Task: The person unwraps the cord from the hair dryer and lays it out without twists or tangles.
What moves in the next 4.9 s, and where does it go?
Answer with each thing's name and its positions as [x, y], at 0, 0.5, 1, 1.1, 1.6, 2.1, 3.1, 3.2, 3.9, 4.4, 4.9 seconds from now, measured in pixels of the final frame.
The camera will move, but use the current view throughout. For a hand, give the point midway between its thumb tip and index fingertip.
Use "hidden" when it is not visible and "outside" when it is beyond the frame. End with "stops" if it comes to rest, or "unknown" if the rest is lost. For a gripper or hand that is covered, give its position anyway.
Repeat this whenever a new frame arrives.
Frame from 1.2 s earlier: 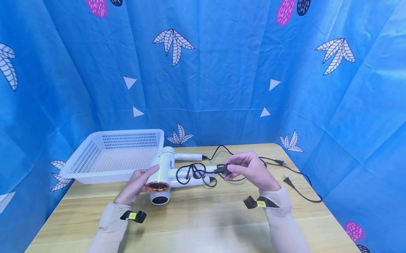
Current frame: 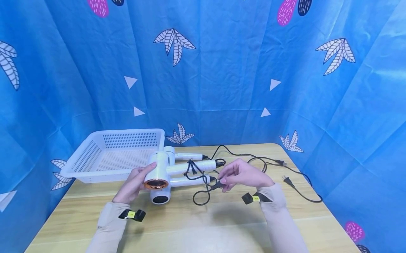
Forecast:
black power cord with plug: [218, 185] [221, 178] [225, 168] [225, 167] [225, 157] [226, 153] [222, 162] [221, 164] [216, 183] stops
right hand: [217, 182] [220, 176] [222, 165] [222, 164] [224, 157] [225, 152] [221, 160] [220, 163] [214, 181] [214, 185] [215, 181]

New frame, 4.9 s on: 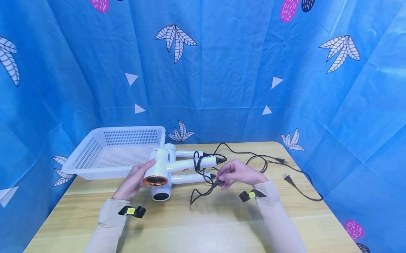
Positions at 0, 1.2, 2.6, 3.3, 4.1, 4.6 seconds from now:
white hair dryer with copper ring: [164, 167] [167, 172] [169, 174] [168, 171] [165, 169] [165, 168]
black power cord with plug: [218, 183] [226, 165] [230, 151] [227, 162] [223, 179] [225, 181]
left hand: [153, 163] [157, 167] [160, 169] [157, 167] [154, 165] [154, 164]
right hand: [216, 180] [224, 161] [230, 147] [227, 157] [220, 175] [221, 177]

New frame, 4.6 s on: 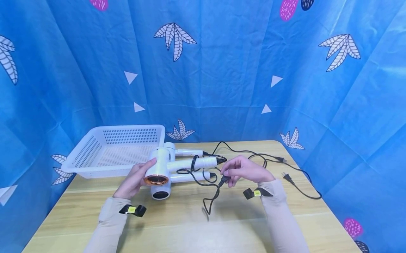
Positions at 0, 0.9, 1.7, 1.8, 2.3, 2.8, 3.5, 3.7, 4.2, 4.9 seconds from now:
black power cord with plug: [224, 179] [228, 162] [228, 150] [228, 150] [228, 149] [229, 155] [227, 169] [224, 177] [220, 186] [222, 182]
left hand: [153, 162] [157, 165] [159, 168] [160, 168] [160, 169] [159, 168] [157, 166] [156, 165] [153, 162] [151, 161]
right hand: [220, 175] [226, 158] [228, 147] [228, 146] [229, 145] [230, 151] [225, 165] [222, 173] [218, 185] [219, 179]

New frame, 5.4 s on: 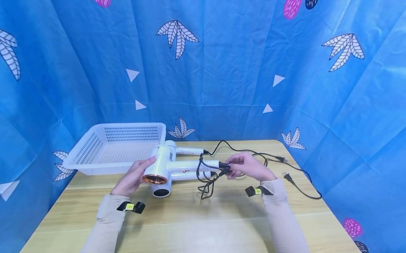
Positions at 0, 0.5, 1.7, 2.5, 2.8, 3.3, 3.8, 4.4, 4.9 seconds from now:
white hair dryer with copper ring: [164, 166] [165, 169] [171, 173] [169, 169] [168, 166] [164, 163] stops
black power cord with plug: [225, 170] [229, 158] [242, 145] [258, 164] [262, 177] [250, 187] [237, 174] [233, 171] [237, 157]
left hand: [155, 163] [156, 165] [162, 169] [158, 164] [157, 163] [152, 159] [151, 158] [150, 157] [153, 159]
right hand: [224, 168] [228, 155] [244, 141] [262, 158] [264, 170] [248, 180] [234, 170] [231, 166] [236, 153]

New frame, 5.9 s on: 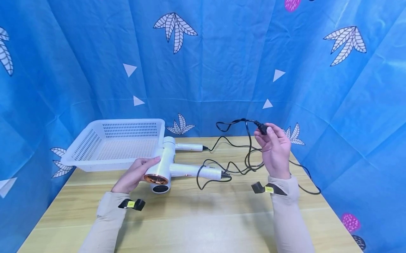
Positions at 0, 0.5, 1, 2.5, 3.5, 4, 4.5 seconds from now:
white hair dryer with copper ring: [167, 167] [169, 171] [167, 169] [162, 167] [155, 158] [153, 172] [156, 197]
black power cord with plug: [261, 127] [266, 129] [262, 134] [223, 163] [239, 168] [261, 167] [271, 169]
left hand: [157, 163] [161, 167] [157, 164] [153, 162] [144, 155] [141, 169] [145, 196]
right hand: [265, 126] [270, 127] [265, 128] [209, 168] [224, 176] [249, 175] [262, 176]

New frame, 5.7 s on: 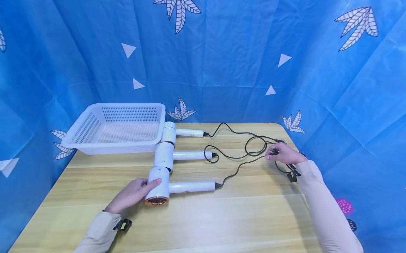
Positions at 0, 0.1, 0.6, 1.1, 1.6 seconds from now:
black power cord with plug: [274, 153] [275, 153] [310, 138] [342, 161] [293, 192]
right hand: [264, 159] [264, 158] [300, 136] [329, 157] [284, 197]

